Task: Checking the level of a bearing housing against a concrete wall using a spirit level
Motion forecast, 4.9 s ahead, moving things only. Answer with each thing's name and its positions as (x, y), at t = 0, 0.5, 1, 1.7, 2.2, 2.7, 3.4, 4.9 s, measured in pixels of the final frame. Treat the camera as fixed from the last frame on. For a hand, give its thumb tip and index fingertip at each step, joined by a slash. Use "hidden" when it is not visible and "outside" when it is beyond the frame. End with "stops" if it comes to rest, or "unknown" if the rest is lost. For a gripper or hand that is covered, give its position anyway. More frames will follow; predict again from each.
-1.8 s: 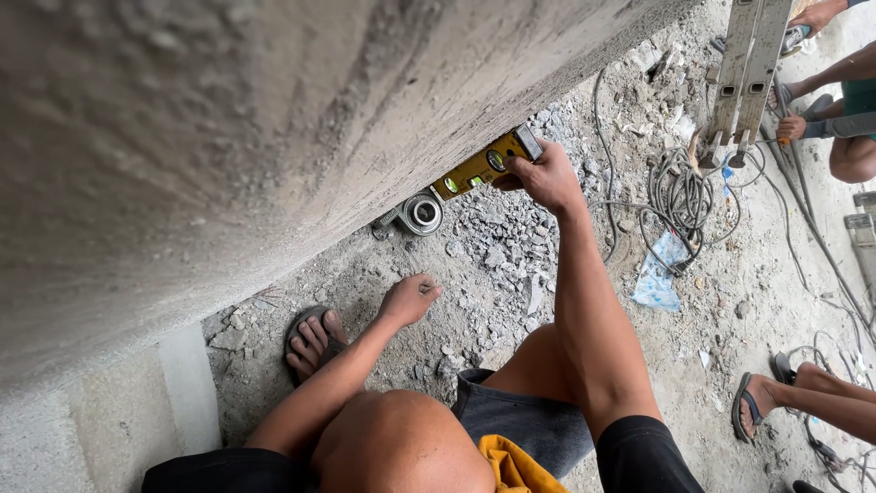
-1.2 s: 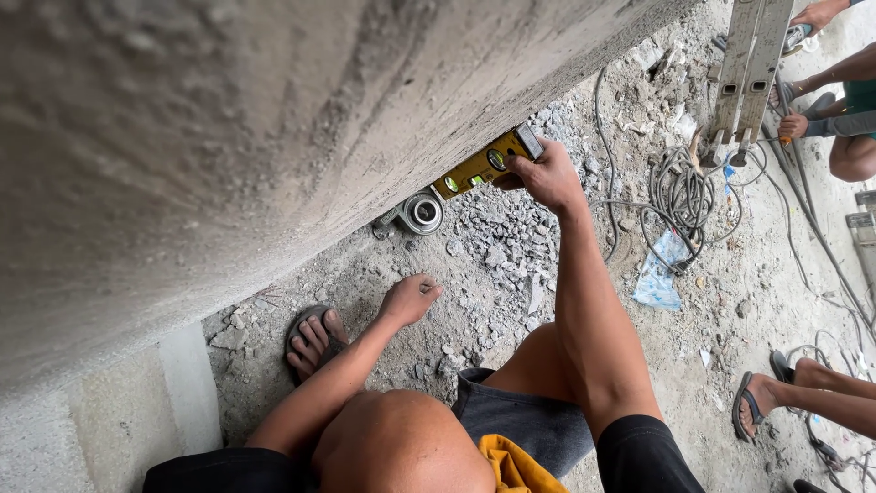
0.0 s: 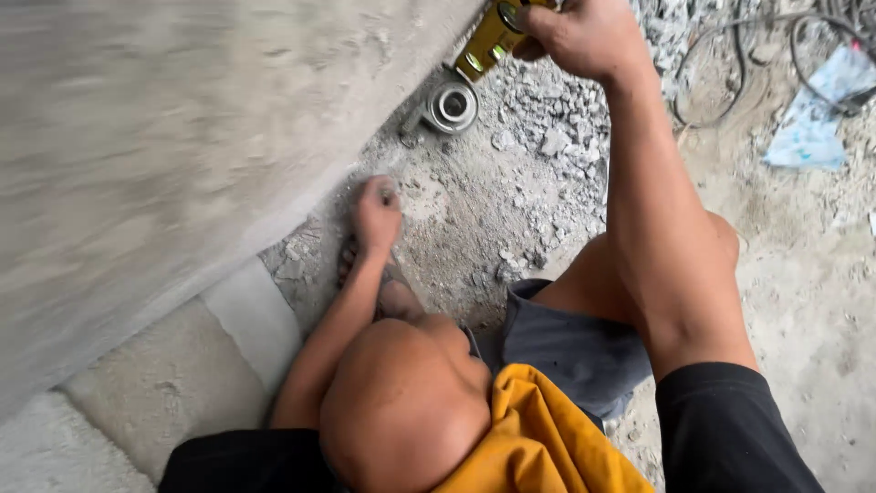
yellow spirit level: (495, 33) (491, 26) (487, 20) (494, 22) outside outside outside outside
small gray stone: (502, 140) (502, 140) (502, 140) (502, 140) (502, 140) (449, 166) (436, 91) (443, 92)
left hand: (391, 191)/(389, 178) (344, 219)/(342, 198) (293, 270)/(271, 250) (377, 211)/(338, 196) (547, 147)/(553, 141) (484, 176)/(461, 158) (445, 100)/(436, 91) (448, 103)/(432, 81)

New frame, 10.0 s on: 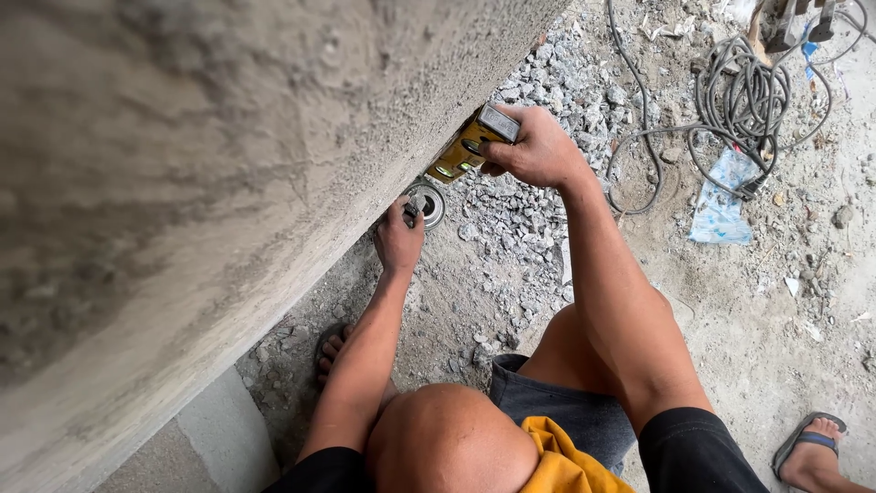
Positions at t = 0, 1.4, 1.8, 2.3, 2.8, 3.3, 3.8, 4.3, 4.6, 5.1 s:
yellow spirit level: (472, 144) (470, 144) (472, 144) (471, 143) (471, 142) (472, 144) (471, 143) (470, 142) (470, 142) (462, 160)
small gray stone: (416, 204) (417, 204) (416, 204) (416, 203) (417, 203) (417, 204) (417, 203) (416, 203) (448, 274) (492, 294)
left hand: (420, 217)/(407, 199) (420, 217)/(408, 199) (421, 217)/(408, 199) (420, 216)/(407, 198) (421, 217)/(408, 199) (420, 216)/(407, 198) (420, 216)/(408, 198) (420, 216)/(408, 199) (457, 280)/(444, 255) (397, 241)/(375, 218)

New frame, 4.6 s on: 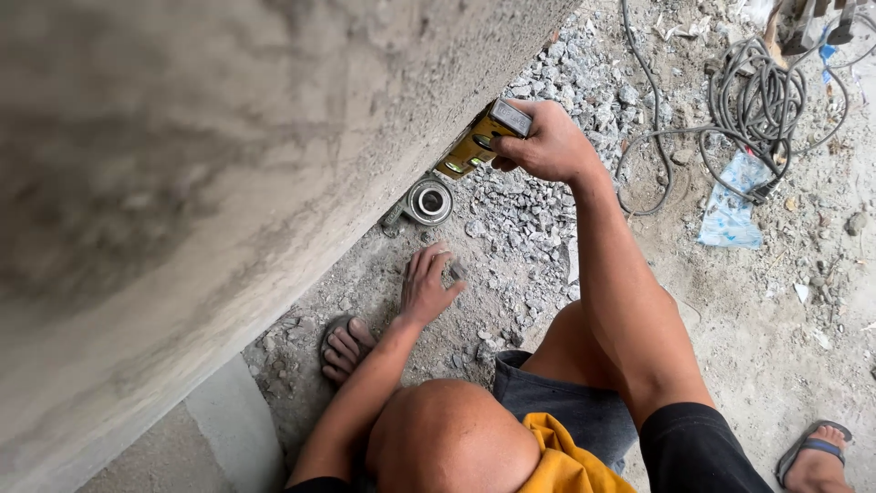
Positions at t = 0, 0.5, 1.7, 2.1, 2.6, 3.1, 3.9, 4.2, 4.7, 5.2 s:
yellow spirit level: (482, 140) (476, 154) (592, 236) (578, 237) stops
small gray stone: (456, 271) (483, 296) stops
left hand: (464, 278)/(452, 253) (406, 238)/(384, 214) (403, 230)/(400, 201) (399, 219)/(399, 193) (404, 216)/(405, 190) (405, 211)/(405, 186) (407, 222)/(410, 195) (406, 223)/(407, 195) (399, 228)/(393, 214) (401, 229)/(394, 218)
right hand: (493, 149)/(488, 140) (497, 154)/(489, 146) (625, 180)/(616, 185) (545, 184)/(573, 170) (424, 225)/(451, 171) (427, 223)/(450, 175) (433, 224)/(458, 174) (449, 229)/(478, 196) (405, 231)/(410, 231) (405, 228)/(408, 228)

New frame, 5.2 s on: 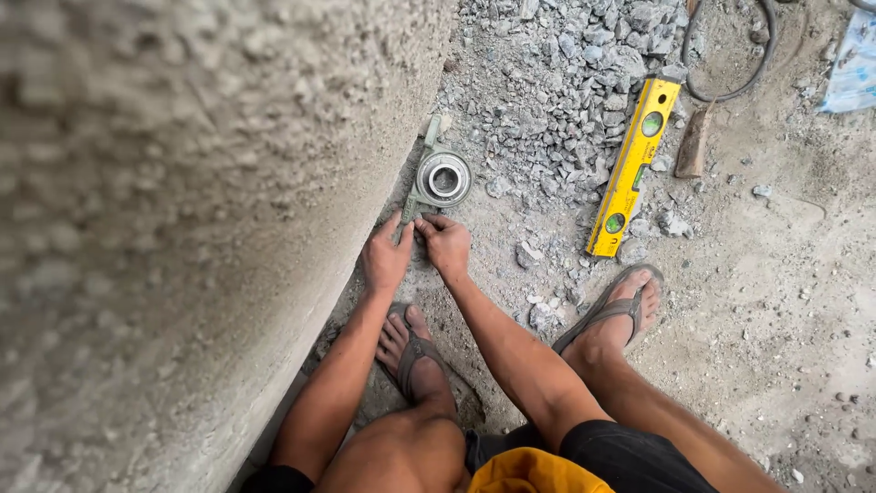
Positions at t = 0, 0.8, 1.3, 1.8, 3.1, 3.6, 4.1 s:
yellow spirit level: (634, 166) (634, 166) (634, 166) (634, 166) (634, 166) (633, 180) (650, 148)
left hand: (410, 226)/(400, 212) (412, 223)/(400, 213) (410, 221)/(400, 213) (411, 221)/(400, 215) (418, 223)/(396, 207) (425, 258)/(402, 230) (409, 354)/(395, 333)
right hand: (416, 218)/(421, 215) (418, 218)/(421, 211) (420, 218)/(422, 212) (436, 225)/(444, 218) (459, 220)/(487, 157) (599, 176)/(643, 158) (617, 204)/(644, 189)

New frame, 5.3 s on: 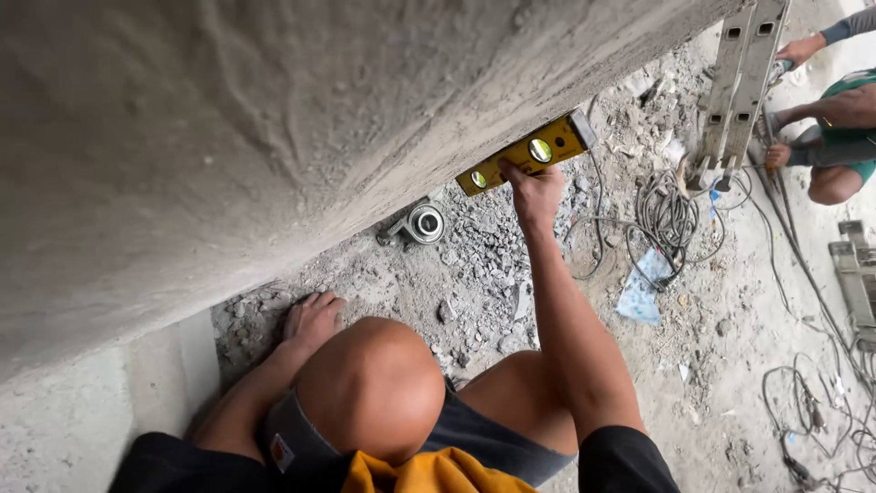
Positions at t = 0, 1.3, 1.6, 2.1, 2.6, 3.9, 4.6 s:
yellow spirit level: (523, 155) (485, 173) stops
right hand: (492, 162)/(505, 154) (469, 179)/(480, 172) (469, 173)/(482, 164) (484, 168)/(495, 157) (495, 171)/(508, 160) (500, 186)/(505, 163) (495, 183)/(502, 163)

